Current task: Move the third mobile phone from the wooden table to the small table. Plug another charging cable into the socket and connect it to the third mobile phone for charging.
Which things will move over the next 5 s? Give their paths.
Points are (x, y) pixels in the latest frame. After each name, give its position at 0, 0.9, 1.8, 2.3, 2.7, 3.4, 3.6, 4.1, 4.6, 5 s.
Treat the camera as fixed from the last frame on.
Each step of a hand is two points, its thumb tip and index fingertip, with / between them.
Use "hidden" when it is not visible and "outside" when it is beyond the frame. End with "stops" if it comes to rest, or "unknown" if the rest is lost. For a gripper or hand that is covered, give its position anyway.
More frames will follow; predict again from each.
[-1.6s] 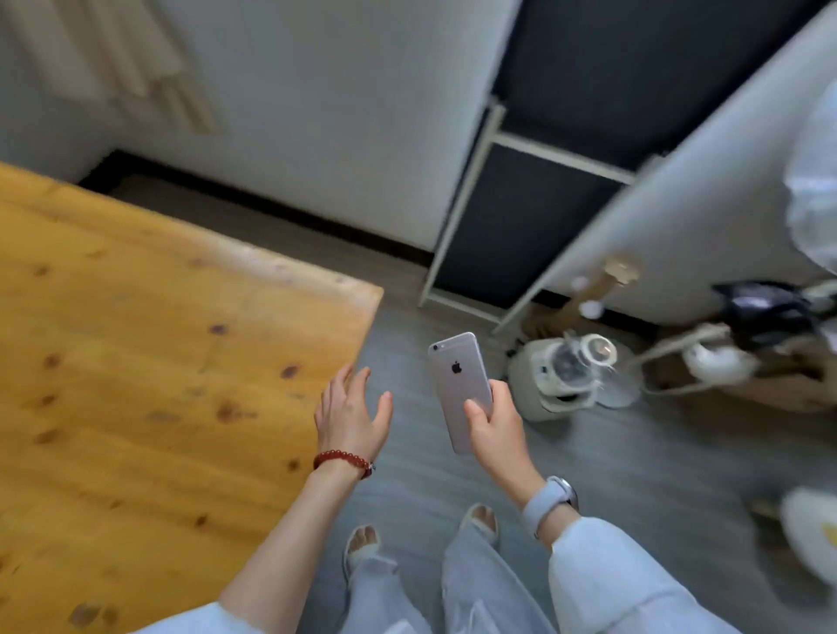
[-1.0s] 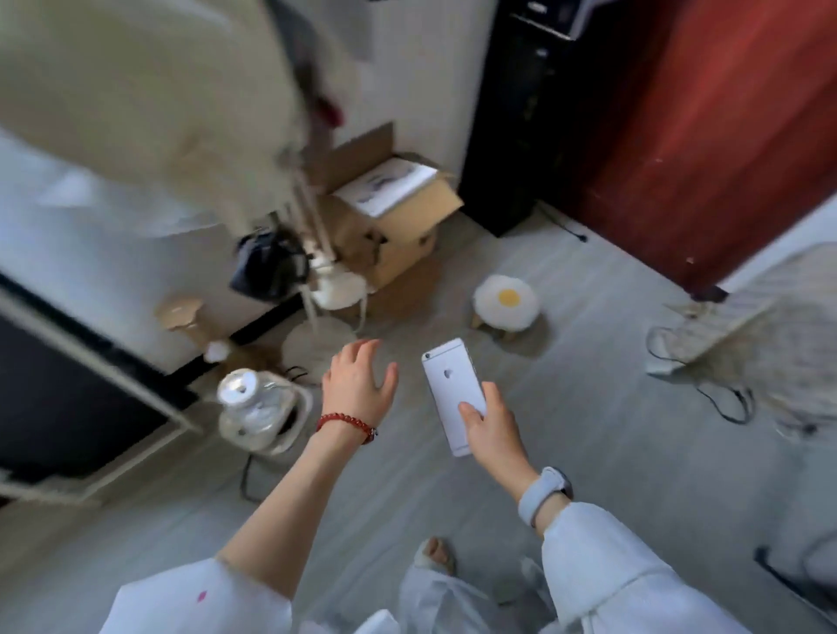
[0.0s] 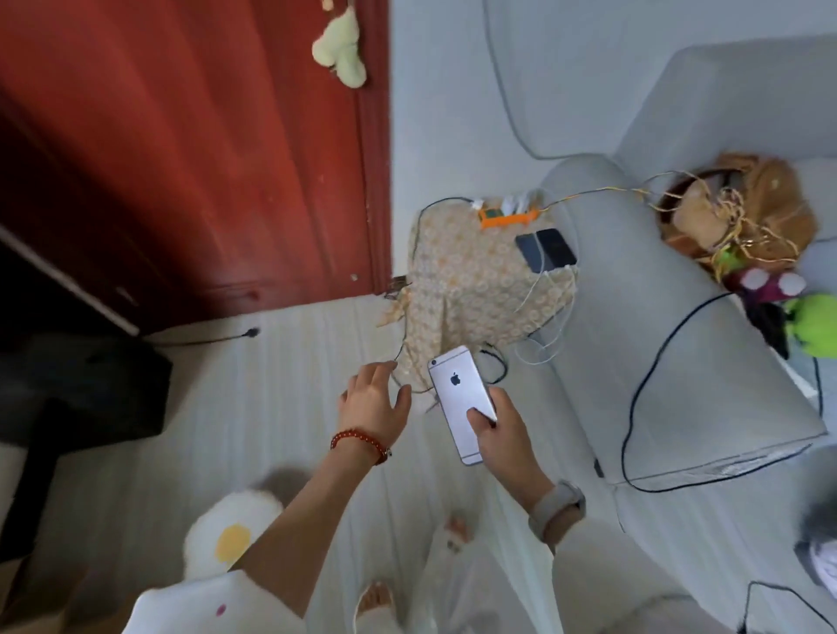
silver iPhone: (464, 403) (499, 245) (489, 254) stops
black charging cable: (403, 342) (403, 342) (370, 300) (425, 328) (446, 327) (430, 318) (443, 319) (469, 332) (470, 336) (458, 335)
small white charger plug: (477, 204) (477, 204) (477, 204) (481, 193) (478, 236) (492, 212) stops
left hand: (405, 384)/(393, 361) (450, 243)/(440, 238) (420, 222)/(416, 226) (463, 215)/(462, 216) (488, 198)/(485, 205) (474, 207)/(472, 206) (480, 208)/(478, 208) (490, 220)/(489, 221) (487, 227)/(486, 227) (479, 223)/(478, 224)
right hand: (472, 409)/(472, 403) (506, 251)/(506, 253) (492, 257)/(499, 249) (484, 209)/(478, 191) (495, 218)/(483, 213) (496, 187)/(493, 191) (498, 188)/(494, 191) (505, 197)/(500, 201) (501, 198)/(494, 201) (497, 201)/(494, 205)

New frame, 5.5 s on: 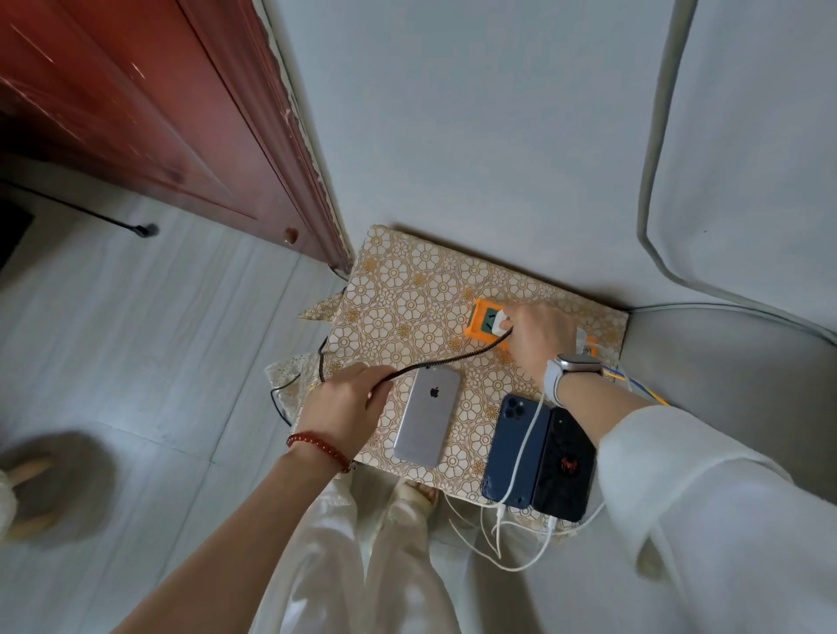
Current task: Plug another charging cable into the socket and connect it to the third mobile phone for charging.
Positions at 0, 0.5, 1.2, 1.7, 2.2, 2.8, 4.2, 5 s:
black charging cable: (390, 376) (331, 414) (235, 409) (278, 471) (218, 496) (205, 535) (218, 537) (236, 522)
left hand: (385, 379)/(394, 366) (333, 415)/(337, 411) (221, 382)/(235, 392) (249, 530)/(276, 528) (148, 434)/(169, 441) (190, 528)/(195, 548) (177, 551)/(185, 479) (153, 537)/(176, 525)
right hand: (519, 324)/(511, 315) (444, 373)/(443, 364) (233, 524)/(215, 475) (295, 439)/(268, 438) (257, 569)/outside (268, 548)/(241, 569) (333, 584)/(342, 594) (432, 539)/(447, 543)

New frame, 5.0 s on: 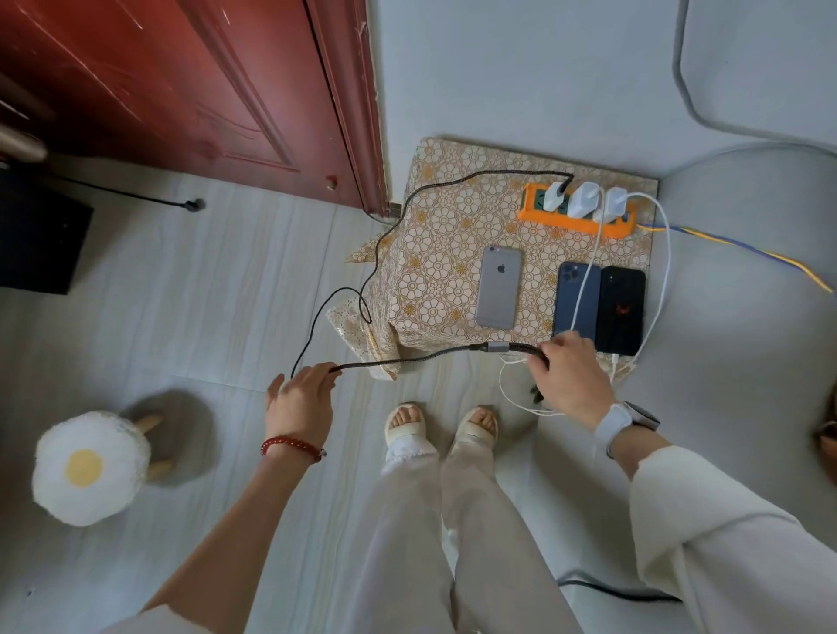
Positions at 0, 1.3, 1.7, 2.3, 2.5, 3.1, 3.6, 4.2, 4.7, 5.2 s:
silver iPhone: (498, 286) (498, 286) (498, 286) (498, 286) (498, 286) (498, 286) (507, 277) (520, 286) stops
black charging cable: (379, 362) (450, 352) (448, 366) (459, 363) (461, 368) (470, 372) (515, 362) (547, 354) (559, 353) (556, 355)
left hand: (322, 378)/(333, 373) (451, 318)/(456, 305) (431, 328)/(439, 317) (437, 342)/(449, 335) (439, 346)/(450, 337) (460, 318)/(458, 309) (523, 306)/(470, 286) (511, 288)/(499, 292) (517, 291)/(509, 294) (515, 286)/(510, 288)
right hand: (532, 352)/(541, 360) (451, 357)/(443, 361) (476, 345)/(466, 356) (472, 336)/(467, 340) (477, 341)/(474, 347) (505, 358)/(500, 366) (514, 341)/(504, 349) (532, 347)/(522, 346) (545, 336)/(535, 345) (548, 337)/(537, 342)

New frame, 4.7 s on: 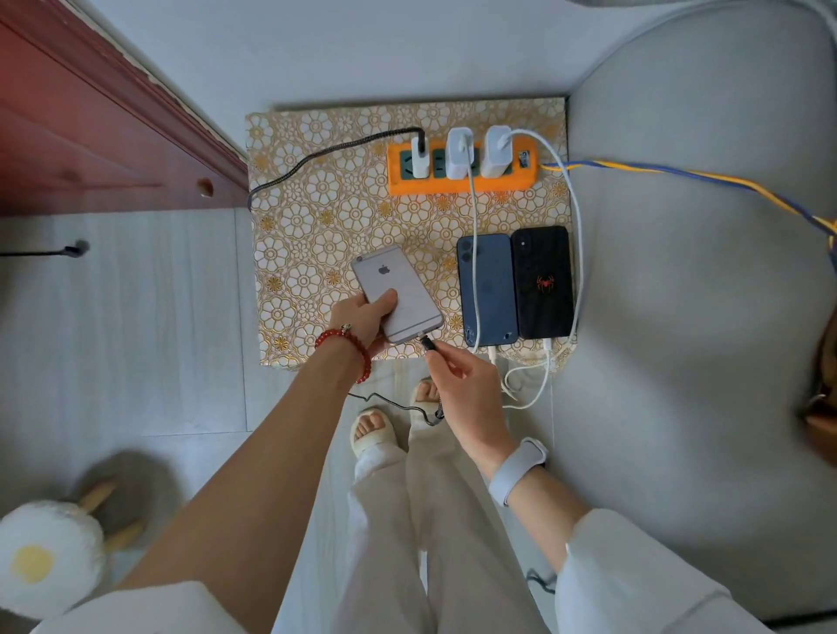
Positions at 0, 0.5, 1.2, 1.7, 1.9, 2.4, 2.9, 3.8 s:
silver iPhone: (398, 293) (394, 291) (385, 289) (381, 288) (383, 288) (411, 304) (428, 293) (433, 291)
black charging cable: (411, 408) (409, 410) (405, 411) (407, 412) (406, 410) (408, 403) (431, 363) (431, 363)
left hand: (397, 296)/(396, 297) (392, 291)/(389, 294) (385, 289)/(380, 290) (381, 288)/(377, 291) (384, 293)/(377, 291) (407, 309)/(403, 301) (411, 301)/(401, 293) (420, 321)/(408, 293)
right hand: (433, 354)/(425, 367) (438, 354)/(427, 362) (427, 350)/(413, 358) (426, 349)/(420, 353) (422, 349)/(420, 371) (423, 375)/(417, 401) (470, 366)/(458, 356) (497, 336)/(490, 299)

